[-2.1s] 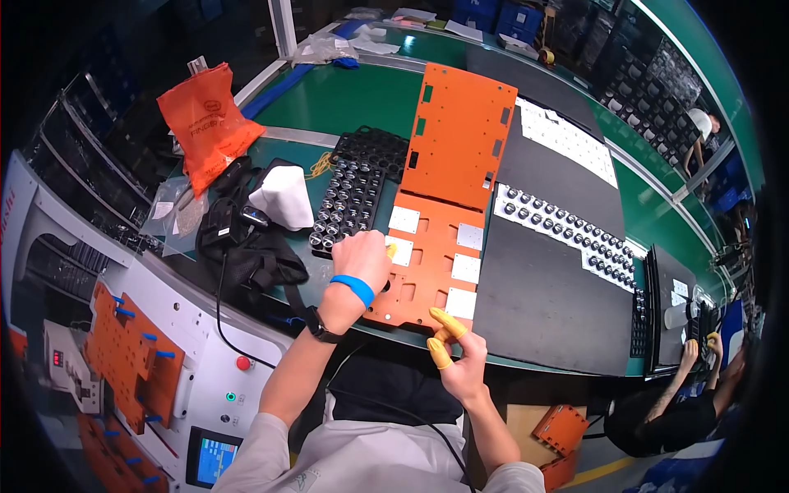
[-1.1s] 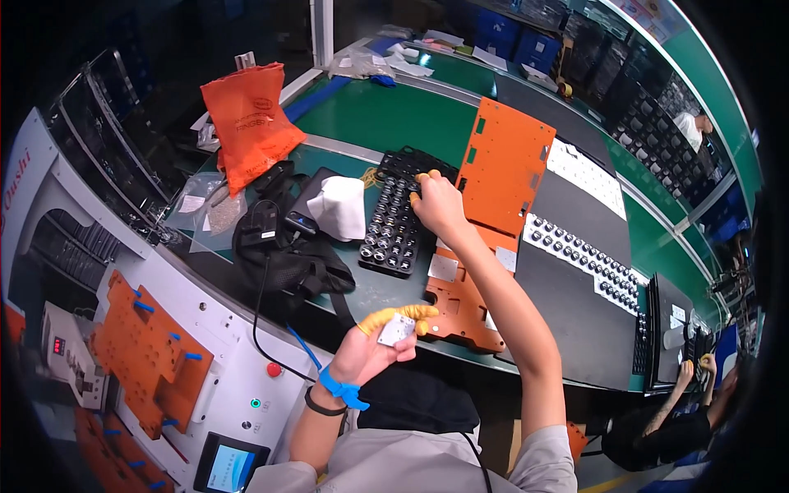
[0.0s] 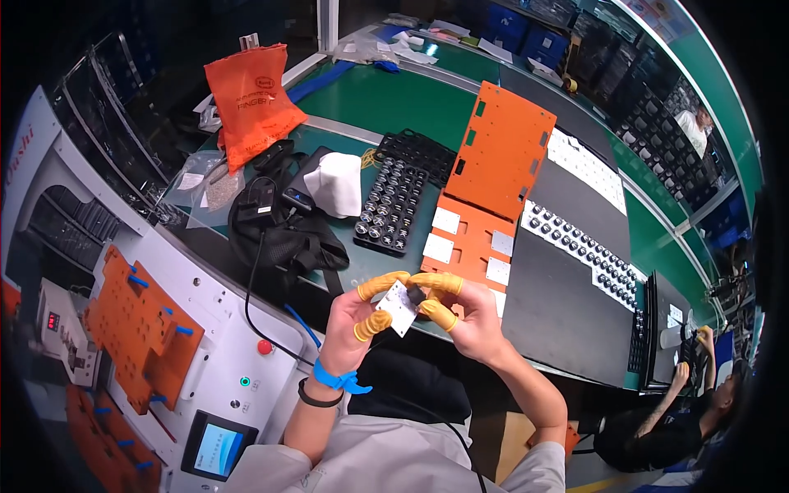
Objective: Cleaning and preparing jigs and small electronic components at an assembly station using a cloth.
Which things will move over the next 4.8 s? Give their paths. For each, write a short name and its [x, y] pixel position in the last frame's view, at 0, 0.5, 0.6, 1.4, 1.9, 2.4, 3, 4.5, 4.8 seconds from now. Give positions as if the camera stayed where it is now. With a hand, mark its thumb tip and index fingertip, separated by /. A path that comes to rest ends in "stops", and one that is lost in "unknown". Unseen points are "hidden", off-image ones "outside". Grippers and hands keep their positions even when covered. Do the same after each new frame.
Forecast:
orange hinged jig with white label: [483, 207] [483, 207] [483, 207] [483, 207] [483, 207] [483, 207] [483, 207] [468, 260] [460, 267]
white square circuit board: [397, 308] [417, 325] [418, 328] [429, 336] [432, 336] [449, 321] [424, 279] hidden hidden
small black round lens: [417, 296] [429, 317] [428, 321] [435, 331] [441, 334] [454, 315] hidden hidden hidden
left hand: [386, 316]/[397, 272] [398, 317]/[421, 299] [400, 317]/[421, 302] [423, 327]/[432, 315] [425, 324]/[440, 315] [444, 313]/[449, 296] [414, 281]/[403, 280] [426, 274]/[402, 284] [412, 268]/[402, 280]
right hand: [421, 305]/[414, 280] [437, 329]/[434, 304] [440, 333]/[436, 310] [450, 342]/[444, 327] [454, 343]/[450, 331] [453, 331]/[462, 309] [448, 327]/[457, 304] [512, 254]/[514, 240] [481, 323]/[490, 287]

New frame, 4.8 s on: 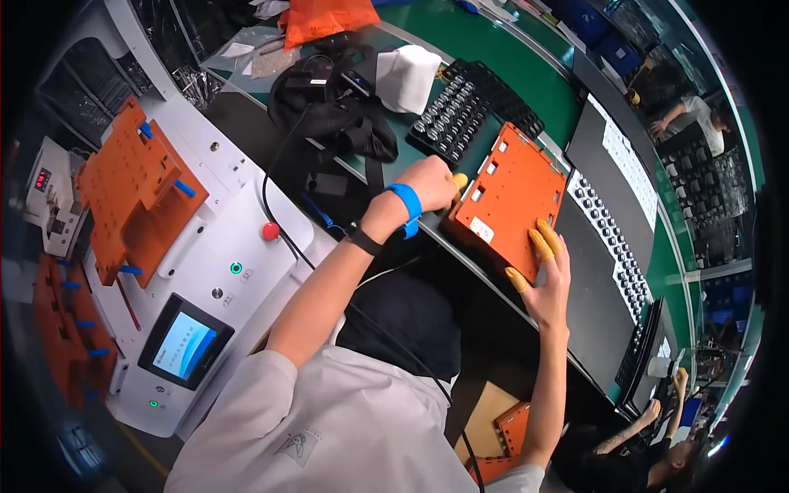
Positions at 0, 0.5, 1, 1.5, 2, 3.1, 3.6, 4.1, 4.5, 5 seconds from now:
orange hinged jig with white label: [509, 203] [515, 206] [524, 209] [549, 196] [102, 170] [109, 155] stops
left hand: [460, 188]/[445, 198] [480, 218]/[454, 217] [488, 221]/[471, 224] [516, 268]/[483, 255] [114, 294]/[98, 268] [105, 232]/[89, 238] [121, 241]/[107, 250] [113, 324]/[112, 307] [70, 377]/[85, 370] [64, 362]/[91, 359]
right hand: [513, 269]/[534, 233] [539, 256]/[558, 241] [544, 259]/[552, 245] [580, 279]/[582, 257] [164, 138]/[176, 120] [195, 278]/[181, 248] [269, 301]/[251, 280] [263, 291]/[248, 276] [275, 200]/[288, 197] [279, 219]/[283, 210]

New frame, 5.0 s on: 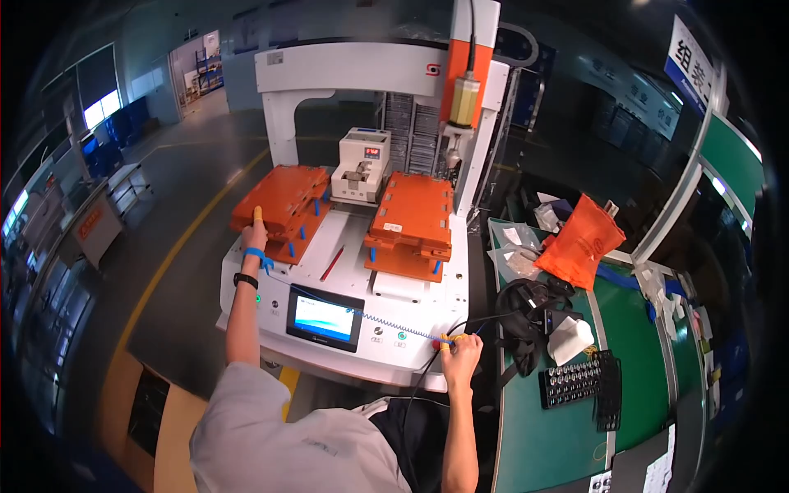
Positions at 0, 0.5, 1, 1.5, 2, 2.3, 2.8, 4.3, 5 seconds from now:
orange hinged jig: [281, 200] [278, 172] [328, 242] [479, 439] [529, 455] [541, 462] [540, 454] [557, 450] [590, 450]
left hand: [255, 205]/[264, 232] [265, 153]/[270, 157] [266, 245]/[283, 226] [441, 406]/[460, 405] [488, 464]/[499, 447] [492, 462]/[504, 444] [490, 443]/[506, 420] [502, 445]/[514, 424] [498, 443]/[514, 425]
right hand: [445, 343]/[452, 342] [441, 336]/[446, 333] [427, 354]/[439, 341] [415, 462]/[437, 450] [505, 489]/[514, 479] outside/[521, 492] outside [506, 478]/[531, 465] [636, 468]/[638, 466]

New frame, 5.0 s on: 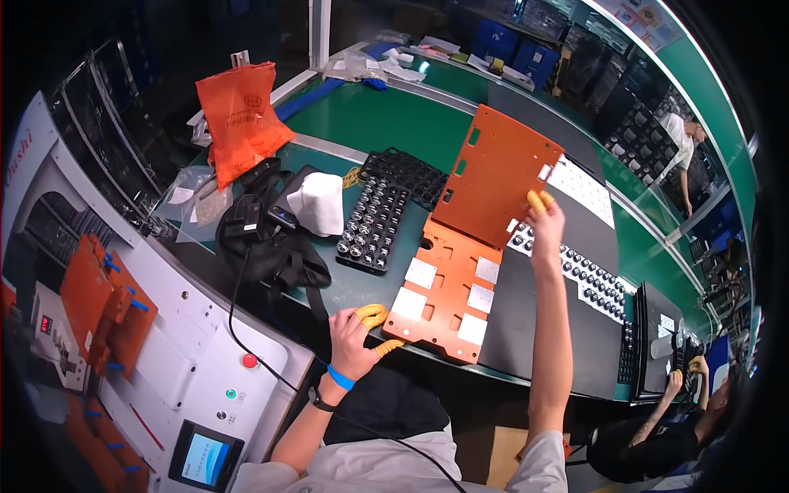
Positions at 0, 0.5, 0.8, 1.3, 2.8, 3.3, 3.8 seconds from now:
white square board with lens: [487, 270] [487, 270] [488, 264] hidden [578, 288] stops
white square board with lens: [481, 298] [481, 298] [478, 291] hidden [537, 323] [547, 304] [563, 289]
left hand: [397, 341]/[382, 316] [401, 340]/[381, 312] [401, 337]/[382, 308] [400, 336]/[379, 308] [397, 337]/[368, 306] [397, 337]/[367, 307] unknown
right hand: [531, 195]/[529, 190] [494, 271]/[505, 276] [497, 273]/[499, 279] [572, 289]/[578, 294] [575, 292]/[582, 286] [555, 311]/[564, 299] [566, 293]/[574, 292]

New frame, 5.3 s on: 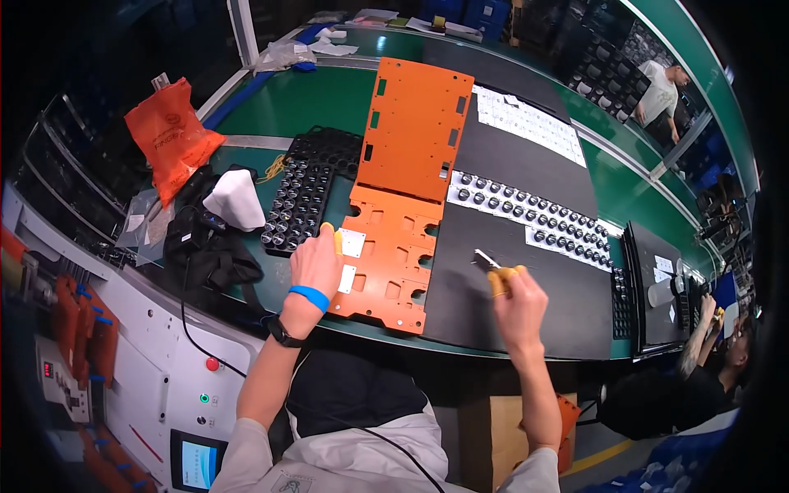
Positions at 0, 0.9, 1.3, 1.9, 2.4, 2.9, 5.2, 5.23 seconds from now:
white square board with lens: [486, 260] [525, 240] [527, 232] [530, 232] [530, 232] [530, 232] hidden hidden
white square board with lens: [350, 243] [350, 243] [350, 243] [353, 244] [350, 209] [408, 283] hidden hidden
white square board with lens: [345, 279] [345, 279] [345, 279] [345, 278] [328, 268] [394, 341] [500, 225] [499, 224]
left hand: [330, 243]/[324, 238] [329, 245]/[325, 241] [328, 246]/[326, 240] [339, 236]/[330, 239] [332, 215]/[343, 224] [407, 292]/[424, 297] [355, 305]/[375, 302] [356, 306]/[375, 303]
right hand: [493, 279]/[500, 278] [528, 248]/[534, 234] [529, 239]/[535, 224] [500, 248]/[504, 233] [501, 246]/[502, 233] [424, 299]/[436, 281] [504, 231]/[512, 217] [504, 230]/[513, 217]

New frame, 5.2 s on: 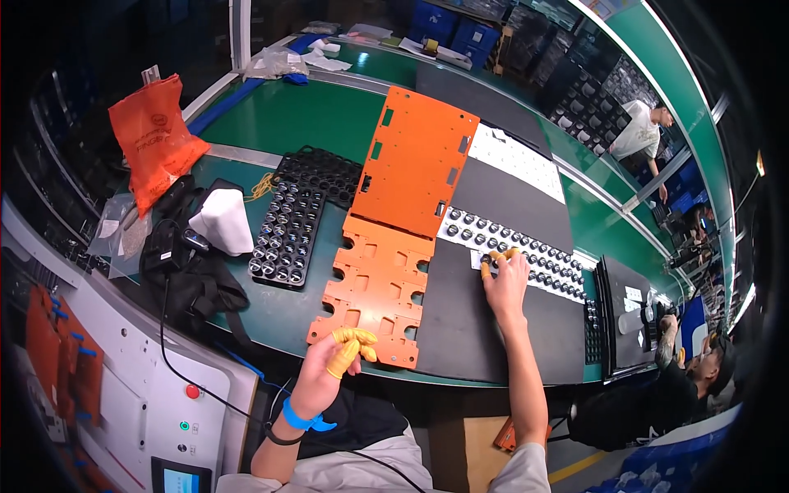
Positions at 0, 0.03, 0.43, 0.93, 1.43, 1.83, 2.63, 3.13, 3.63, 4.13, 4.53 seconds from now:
bunch of white square circuit boards: [488, 149] [488, 149] [488, 149] [488, 149] [488, 149] [488, 149] [488, 149] [481, 146] [477, 148] [470, 164] [462, 180]
left hand: [352, 343]/[370, 339] [353, 345]/[370, 340] [316, 419]/[298, 391] unknown
right hand: [485, 265]/[494, 252] [485, 265]/[494, 252] [487, 261]/[495, 247] [491, 261]/[492, 250] [496, 261]/[496, 251] [494, 263]/[493, 252] [509, 220]/[508, 209] [468, 141]/[485, 134] [467, 148]/[474, 140] [459, 165]/[465, 156] [468, 183]/[466, 179]

